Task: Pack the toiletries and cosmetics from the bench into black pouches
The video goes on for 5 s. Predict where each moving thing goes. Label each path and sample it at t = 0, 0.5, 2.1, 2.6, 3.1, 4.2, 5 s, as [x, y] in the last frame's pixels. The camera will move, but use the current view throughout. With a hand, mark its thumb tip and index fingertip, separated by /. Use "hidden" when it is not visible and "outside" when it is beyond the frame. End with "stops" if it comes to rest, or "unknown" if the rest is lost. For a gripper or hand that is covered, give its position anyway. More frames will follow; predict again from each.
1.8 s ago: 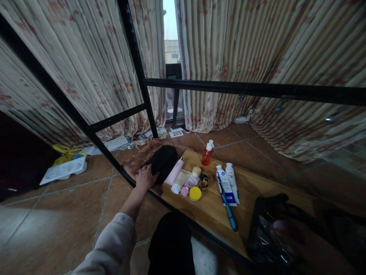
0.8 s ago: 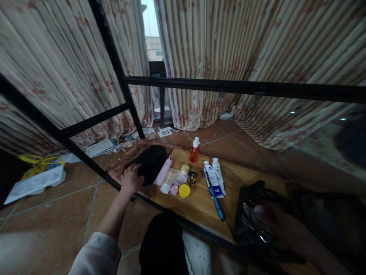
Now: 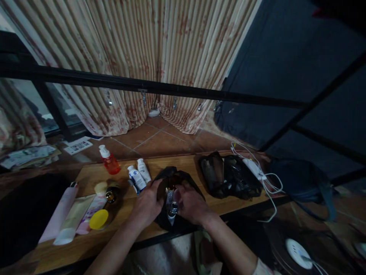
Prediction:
black mesh pouch: [174, 199] [173, 200] [182, 202] [178, 198] [180, 208] [175, 204] [174, 209]
white squeeze tube: [144, 171] [144, 171] [144, 171] [145, 171] [147, 172] [206, 181] [180, 188]
pink-lidded jar: [178, 195] [174, 203] stops
left hand: [161, 197]/[163, 179] [152, 201]/[161, 182] [174, 213]/[176, 203] [172, 208]/[171, 199] [171, 210]/[172, 198] [159, 206]/[166, 185] [161, 210]/[167, 186]
right hand: [178, 206]/[175, 189] [188, 202]/[184, 187] [146, 187]/[146, 190] unknown

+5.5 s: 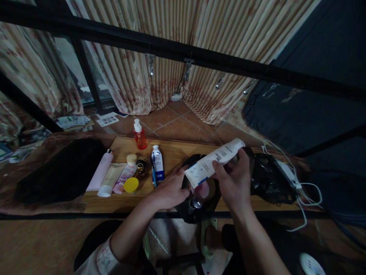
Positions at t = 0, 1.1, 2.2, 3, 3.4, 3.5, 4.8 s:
white squeeze tube: [214, 163] hidden [239, 183] [191, 173] [221, 184] [225, 192] [193, 176]
left hand: [188, 190]/[194, 170] [191, 195]/[193, 172] [189, 182]/[191, 168] [194, 165]/[193, 169] [194, 168]/[188, 162] [194, 177]/[187, 161] [184, 179]/[191, 164]

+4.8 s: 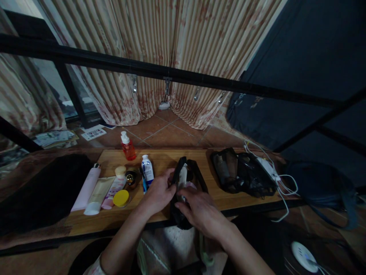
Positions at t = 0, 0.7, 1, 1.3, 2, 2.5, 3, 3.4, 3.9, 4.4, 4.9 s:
black mesh pouch: [188, 191] [188, 191] [189, 192] [187, 192] [189, 191] [189, 192] [187, 193] [188, 189] [190, 182] [192, 181] [195, 183]
white squeeze tube: [182, 182] [180, 181] [181, 178] [181, 177] [182, 181] [183, 181] [181, 178] [181, 178] [181, 178] [181, 178] [182, 172]
left hand: [174, 186]/[179, 170] [176, 182]/[176, 169] [180, 185]/[172, 165] [177, 186]/[173, 165] [176, 186]/[177, 169] [180, 184]/[179, 173] [173, 182]/[174, 168] [171, 178]/[172, 165] [174, 166]/[174, 161] [180, 164]/[180, 163] [178, 179]/[195, 176]
right hand: [178, 204]/[177, 200] [177, 211]/[175, 207] [180, 216]/[175, 209] [192, 201]/[184, 194] [189, 208]/[182, 203] [187, 207]/[181, 205] [197, 186]/[195, 181] [200, 172]/[193, 159] [198, 159]/[194, 154] [198, 178]/[204, 157] [202, 171]/[195, 170]

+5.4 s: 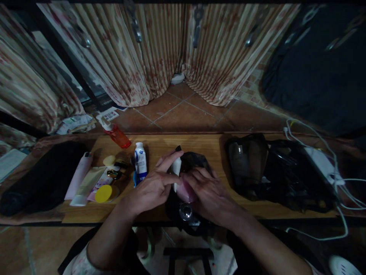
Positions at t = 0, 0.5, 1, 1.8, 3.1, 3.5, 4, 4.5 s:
black mesh pouch: [190, 192] [191, 191] [190, 191] [191, 190] [185, 190] stops
pink-lidded jar: [186, 189] [204, 177] [204, 178] [202, 177] [190, 188] stops
left hand: [166, 182]/[184, 190] [162, 187]/[174, 196] [160, 184]/[176, 187] [159, 183]/[179, 181] [171, 176]/[173, 159] [171, 173]/[174, 158] [166, 174]/[177, 163] [174, 185]/[177, 168]
right hand: [194, 198]/[183, 179] [205, 189]/[196, 162] [205, 189]/[195, 165] [204, 189]/[194, 165] [195, 197]/[184, 174] [194, 192]/[186, 175] [195, 193]/[187, 177] [191, 192]/[185, 177]

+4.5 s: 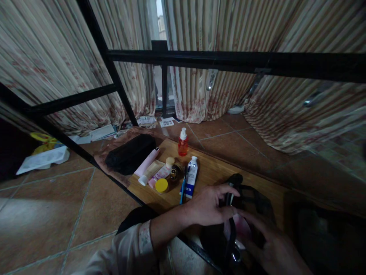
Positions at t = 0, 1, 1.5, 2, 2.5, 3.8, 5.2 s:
black mesh pouch: [237, 223] [239, 221] [236, 221] [234, 220] [234, 219] [244, 227] [247, 233]
left hand: [237, 214]/[242, 199] [216, 198]/[225, 197] [217, 202]/[224, 206] [228, 210]/[222, 208] [226, 209]/[227, 211] [225, 209]/[236, 200] [230, 224]/[228, 226]
right hand: [242, 232]/[237, 212] [269, 224]/[266, 206] [262, 221]/[257, 223] [254, 215]/[256, 216] [255, 211]/[249, 213] [281, 202]/[278, 210] [257, 249]/[244, 242]

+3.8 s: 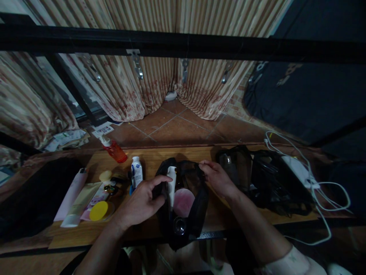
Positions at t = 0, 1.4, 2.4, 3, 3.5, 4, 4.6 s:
black mesh pouch: [182, 201] [179, 208] [180, 189] [223, 176] [243, 175] [230, 174] [233, 170]
left hand: [165, 197]/[173, 182] [168, 209]/[170, 210] [165, 197]/[163, 199] [178, 199]/[183, 177] [178, 194]/[181, 177] [175, 190]/[178, 174] [168, 191]/[172, 178]
right hand: [199, 165]/[200, 171] [186, 215]/[181, 216] [199, 182]/[193, 179] [242, 163]/[239, 159] [235, 172]/[229, 166] [186, 181]/[195, 163] [199, 165]/[209, 157]

